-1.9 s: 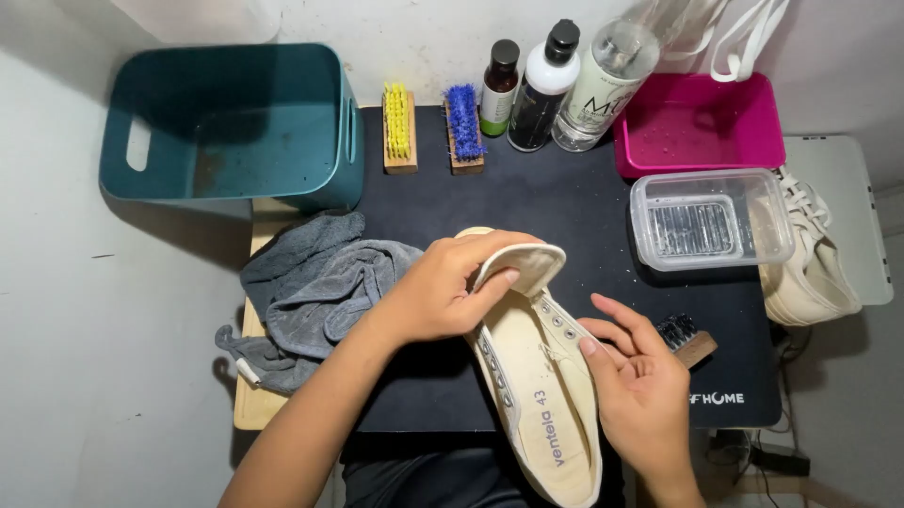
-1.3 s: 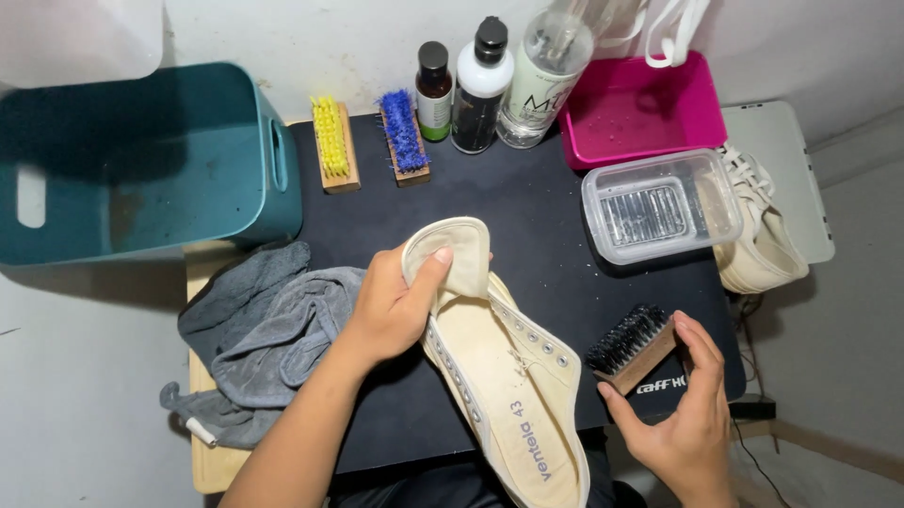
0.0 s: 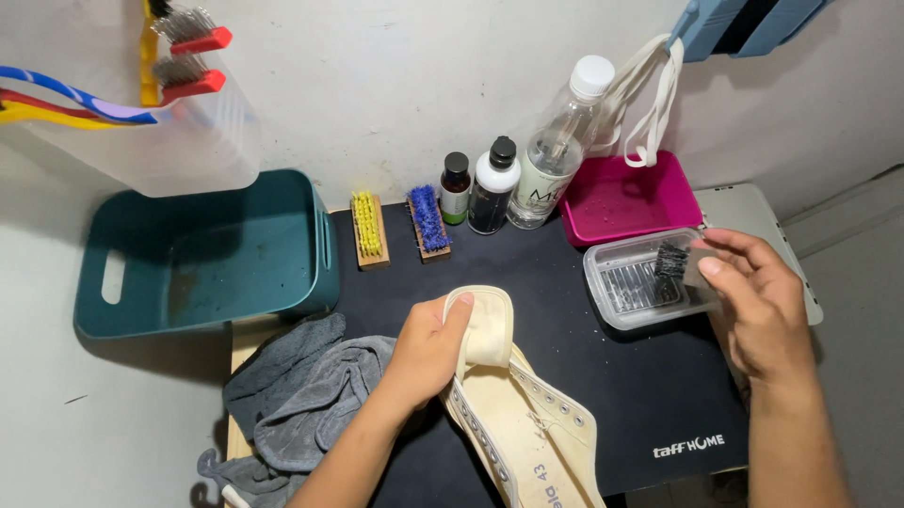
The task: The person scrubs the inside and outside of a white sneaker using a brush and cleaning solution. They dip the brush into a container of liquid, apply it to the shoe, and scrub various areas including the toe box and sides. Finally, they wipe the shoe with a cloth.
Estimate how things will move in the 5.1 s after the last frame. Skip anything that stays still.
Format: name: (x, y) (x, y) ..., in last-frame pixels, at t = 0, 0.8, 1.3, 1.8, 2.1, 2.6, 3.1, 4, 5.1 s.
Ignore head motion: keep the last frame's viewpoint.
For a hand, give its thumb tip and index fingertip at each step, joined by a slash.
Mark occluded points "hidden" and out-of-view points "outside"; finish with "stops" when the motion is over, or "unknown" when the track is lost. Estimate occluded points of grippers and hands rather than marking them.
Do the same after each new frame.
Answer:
unlaced white canvas sneaker: (516, 416) (486, 403) (497, 401) (474, 388) (472, 391) (495, 400) (501, 402) (509, 393) (521, 401)
wooden brush with black bristles: (685, 265) (511, 372) (481, 324) (473, 401) (480, 383) (488, 352) (492, 342) (615, 245) (697, 270)
left hand: (465, 295)/(486, 324) (463, 289)/(490, 307) (455, 288)/(480, 309) (451, 282)/(464, 311) (455, 288)/(478, 307) (462, 291)/(484, 313) (460, 292)/(477, 318) (463, 296)/(492, 310) (488, 349)/(503, 316)
right hand: (710, 266)/(707, 235) (504, 429)/(498, 349) (482, 368)/(470, 299) (471, 443)/(444, 375) (471, 402)/(458, 341) (486, 389)/(468, 319) (479, 365)/(482, 294) (593, 281)/(640, 194) (671, 305)/(719, 232)

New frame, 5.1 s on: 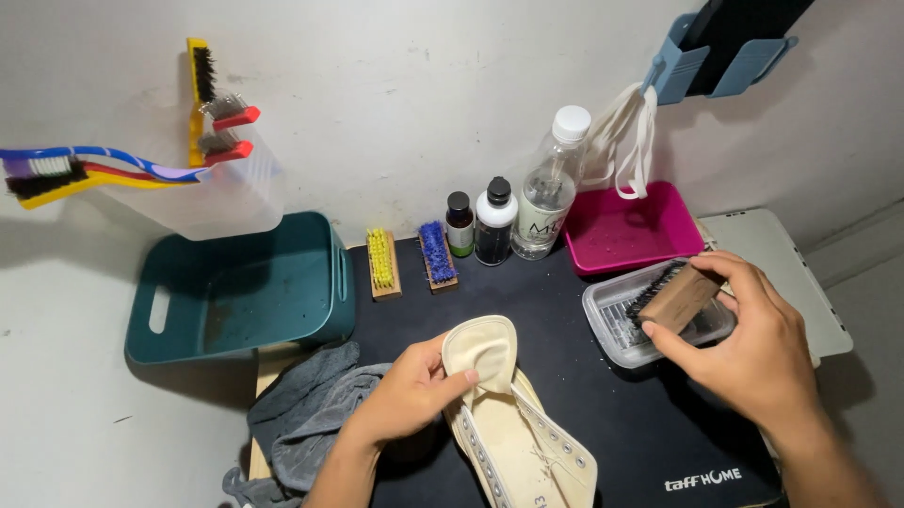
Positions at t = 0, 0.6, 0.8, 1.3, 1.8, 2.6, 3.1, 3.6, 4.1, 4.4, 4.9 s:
unlaced white canvas sneaker: (511, 423) (500, 439) (485, 436) (488, 442) (497, 425) (498, 428) (477, 419) (484, 421) (499, 432) (501, 432) (511, 424)
wooden brush with black bristles: (677, 296) (478, 361) (471, 398) (461, 366) (471, 312) (472, 327) (448, 404) (454, 389) (465, 343) (464, 348) (517, 278)
left hand: (479, 373)/(496, 342) (456, 352)/(485, 332) (456, 338)/(483, 325) (446, 329)/(483, 336) (447, 329)/(480, 345) (444, 335)/(476, 342) (438, 330)/(475, 318) (443, 329)/(479, 330) (439, 332)/(484, 328) (435, 340)/(461, 382) (471, 415)/(507, 334)
right hand: (654, 331)/(694, 260) (473, 395)/(476, 312) (471, 418)/(455, 346) (456, 397)/(457, 311) (463, 345)/(479, 260) (459, 355)/(481, 275) (437, 439)/(439, 352) (445, 420)/(453, 339) (458, 374)/(466, 292) (453, 383)/(464, 295) (503, 308)/(525, 229)

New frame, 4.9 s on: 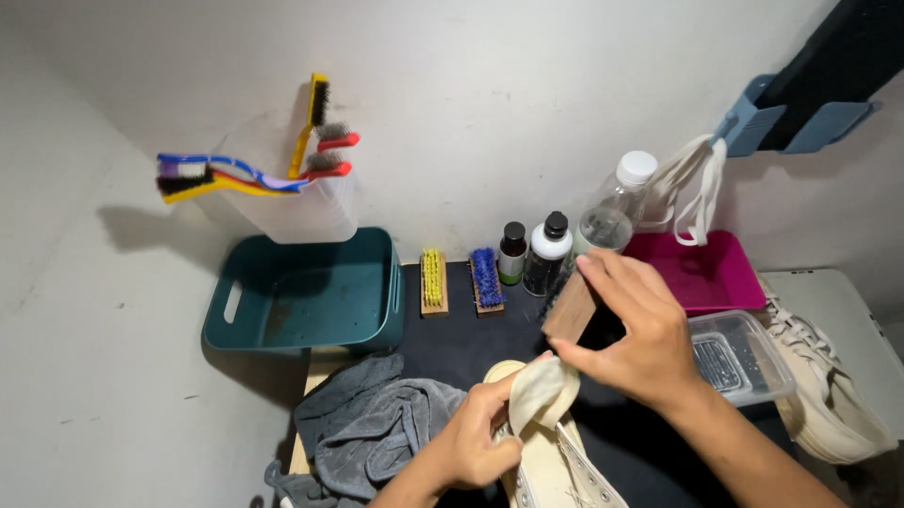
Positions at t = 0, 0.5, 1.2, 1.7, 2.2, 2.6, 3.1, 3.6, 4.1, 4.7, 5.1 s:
unlaced white canvas sneaker: (554, 449) (545, 440) (552, 448) (534, 464) (545, 457) (542, 453) (540, 468) (539, 447) (589, 474) stops
wooden brush with black bristles: (571, 306) (714, 352) (720, 356) (524, 432) (514, 360) (510, 337) (505, 403) (651, 468) (691, 492) outside outside
clear plastic water bottle: (607, 223) (607, 223) (607, 223) (607, 223) (607, 223) (607, 223) (607, 223) (607, 223) (607, 223) (605, 239) (652, 294)
white bottle cap: (636, 168) (636, 168) (636, 168) (636, 168) (636, 168) (636, 168) (636, 168) (636, 168) (636, 168) (672, 203) (717, 247)
left hand: (515, 435)/(555, 360) (514, 369)/(533, 358) (515, 383)/(540, 372) (492, 355)/(520, 353) (490, 352)/(521, 345) (485, 350)/(518, 343) (484, 354)/(505, 352) (487, 358)/(505, 339) (578, 297)/(586, 270) (689, 187)/(645, 176) (819, 248)/(754, 242)
right hand: (553, 333)/(583, 260) (685, 365)/(728, 317) (691, 373)/(737, 317) (533, 471)/(496, 386) (503, 396)/(499, 314) (494, 374)/(503, 293) (506, 448)/(470, 356) (711, 484)/(650, 427) (738, 494)/(725, 478) outside/(785, 494) outside/(817, 469)

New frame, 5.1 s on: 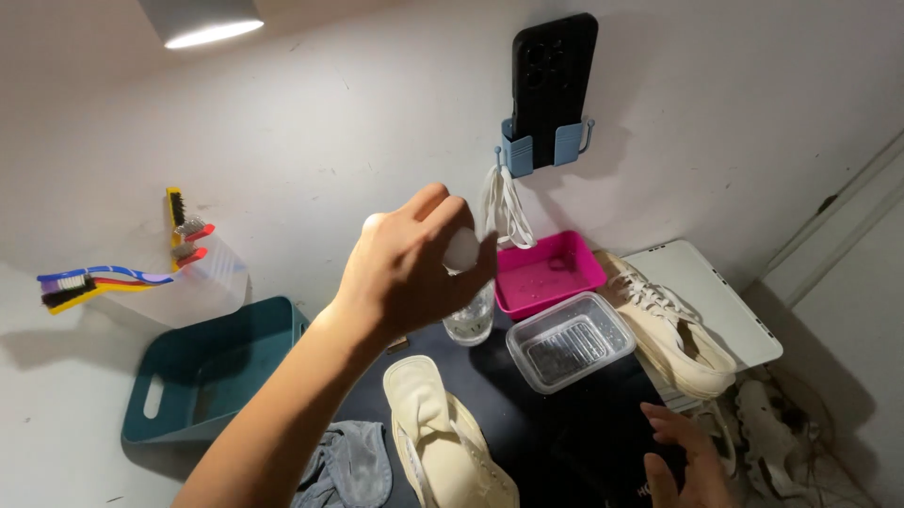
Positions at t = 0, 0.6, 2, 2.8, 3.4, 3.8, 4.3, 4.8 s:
clear plastic water bottle: (469, 296) (613, 459) (661, 394) (668, 392) stops
white bottle cap: (460, 250) hidden (556, 284) (517, 295) (511, 295) (513, 293) (516, 293) (526, 296)
left hand: (492, 236)/(449, 242) (626, 496)/(592, 416) (579, 281)/(551, 296) (536, 296)/(506, 310) (532, 295)/(505, 306) (533, 295)/(511, 297) (534, 297)/(517, 290) (545, 302)/(530, 302)
right hand: (651, 443)/(650, 407) (622, 451)/(626, 468) (643, 420)/(681, 379) (668, 428)/(702, 389) (672, 431)/(705, 392) (673, 431)/(705, 391) (671, 431)/(706, 392) (650, 425)/(694, 385)

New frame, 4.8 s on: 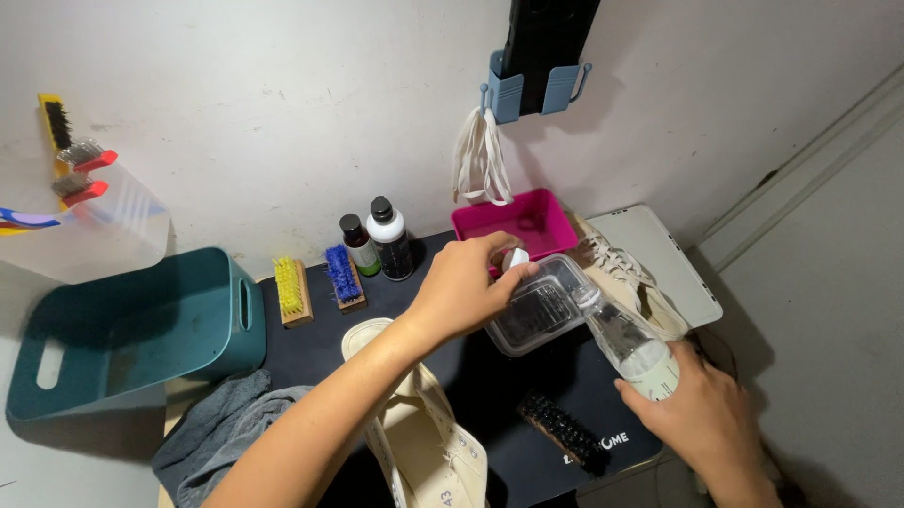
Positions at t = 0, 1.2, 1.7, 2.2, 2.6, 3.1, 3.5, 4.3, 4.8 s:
clear plastic water bottle: (637, 353) (606, 386) (571, 393) (454, 214) (422, 207) (426, 204) (431, 197) stops
white bottle cap: (517, 258) (571, 334) (536, 277) (470, 131) (420, 140) stops
small brown bottle with green and white label: (360, 247) (360, 247) (360, 247) (354, 246) (351, 246) (348, 245) (511, 280) (598, 295) (592, 298)
left hand: (536, 266)/(517, 264) (574, 354)/(568, 332) (484, 289)/(503, 226) (376, 214)/(369, 198) (347, 239)/(344, 223) (330, 232)/(327, 226) (496, 247)/(500, 226) (512, 258)/(518, 228) (504, 261)/(509, 236)
right hand: (622, 388)/(664, 349) (577, 433)/(598, 377) (573, 409)/(535, 365) (423, 237)/(459, 185) (403, 223)/(434, 185) (409, 233)/(455, 179) (485, 308)/(499, 282) (609, 319)/(632, 292) (609, 319)/(623, 290)

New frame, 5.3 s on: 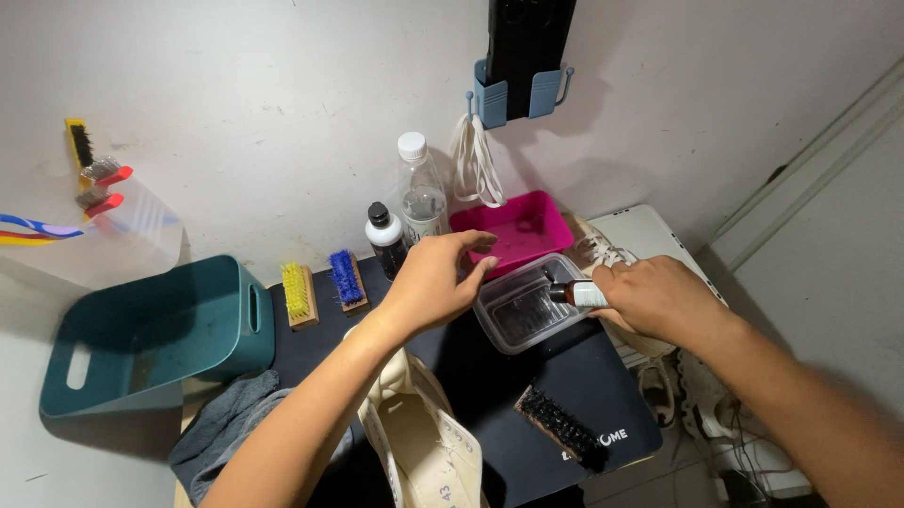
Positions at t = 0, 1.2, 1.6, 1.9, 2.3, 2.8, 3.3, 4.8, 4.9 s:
wooden brush with black bristles: (561, 428) (561, 428) (561, 428) (550, 408) (568, 416) (563, 287) (524, 311) (540, 287) (529, 296)
small brown bottle with green and white label: (582, 294) (547, 282) (440, 279) (353, 241) stops
left hand: (488, 259)/(495, 238) (552, 265)/(551, 225) (439, 257)/(435, 218) (362, 232)/(347, 204) (367, 243)/(354, 217) (356, 249)/(342, 205) (349, 252)/(313, 206) (345, 350)/(378, 354) (345, 348)/(378, 367)
right hand: (600, 312)/(613, 284) (524, 319)/(532, 330) (472, 351)/(479, 285) (530, 424)/(546, 385) (567, 427)/(569, 402) (557, 307)/(559, 262) (526, 318)/(501, 301) (515, 289)/(516, 266) (500, 299)/(501, 275)

